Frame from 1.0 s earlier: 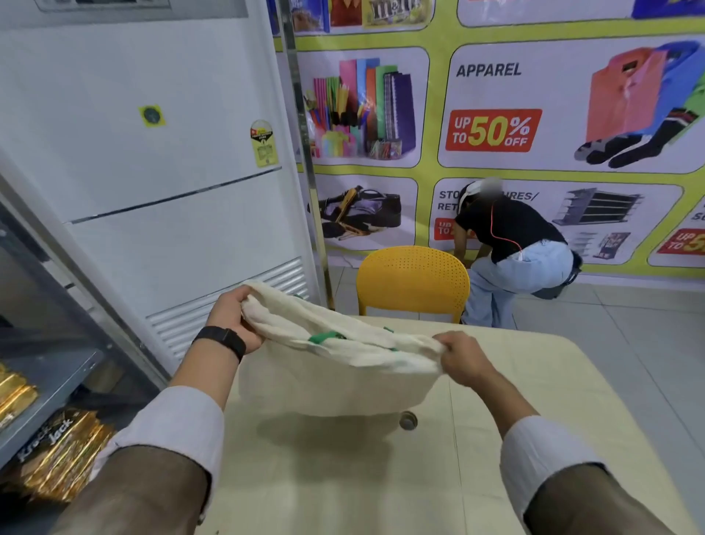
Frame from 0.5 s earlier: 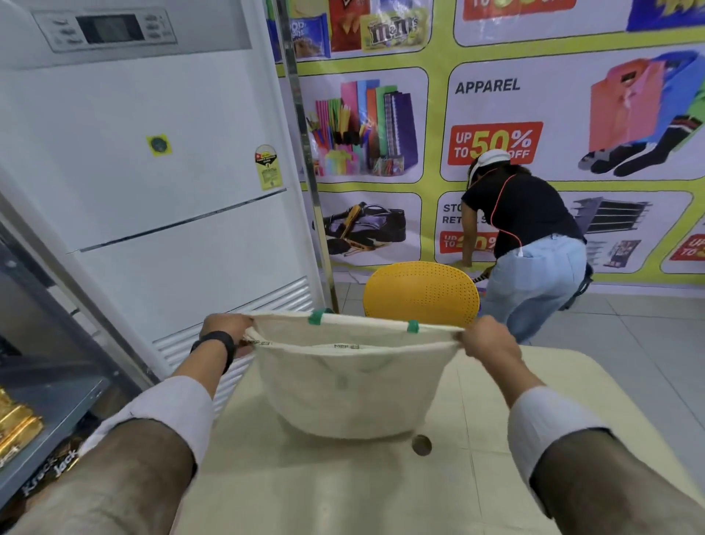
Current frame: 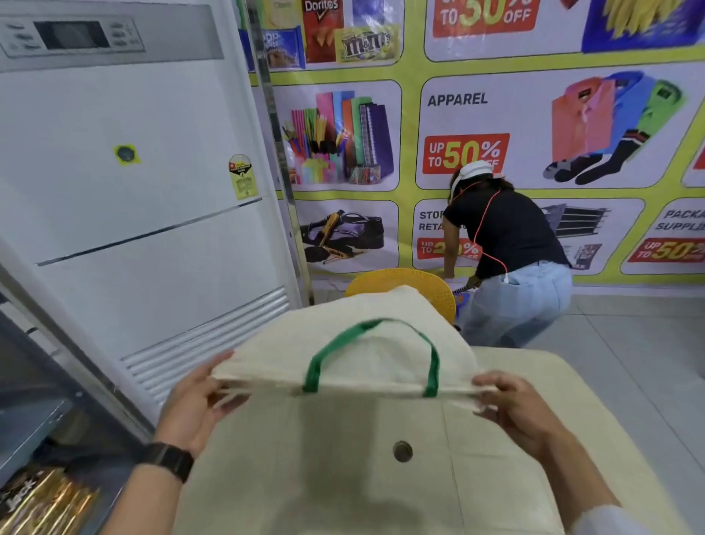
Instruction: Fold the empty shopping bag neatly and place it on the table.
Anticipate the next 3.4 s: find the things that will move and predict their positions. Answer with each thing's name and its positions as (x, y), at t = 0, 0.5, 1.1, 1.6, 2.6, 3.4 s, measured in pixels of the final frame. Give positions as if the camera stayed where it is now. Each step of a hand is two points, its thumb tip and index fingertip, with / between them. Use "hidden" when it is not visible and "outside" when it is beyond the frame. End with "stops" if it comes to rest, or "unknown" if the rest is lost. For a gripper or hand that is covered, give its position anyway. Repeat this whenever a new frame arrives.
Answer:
cream cloth shopping bag with green handles: (355, 344) (365, 486) (359, 424) (364, 421) (369, 409) (404, 447)
left hand: (226, 394)/(235, 366) outside (285, 423)/(275, 428) (305, 420)/(298, 418) (339, 414)/(350, 425) (391, 452)/(393, 450)
right hand: (477, 414)/(469, 395) outside (434, 431)/(456, 428) (436, 447)/(440, 444) (360, 441)/(352, 417) (419, 448)/(427, 454)

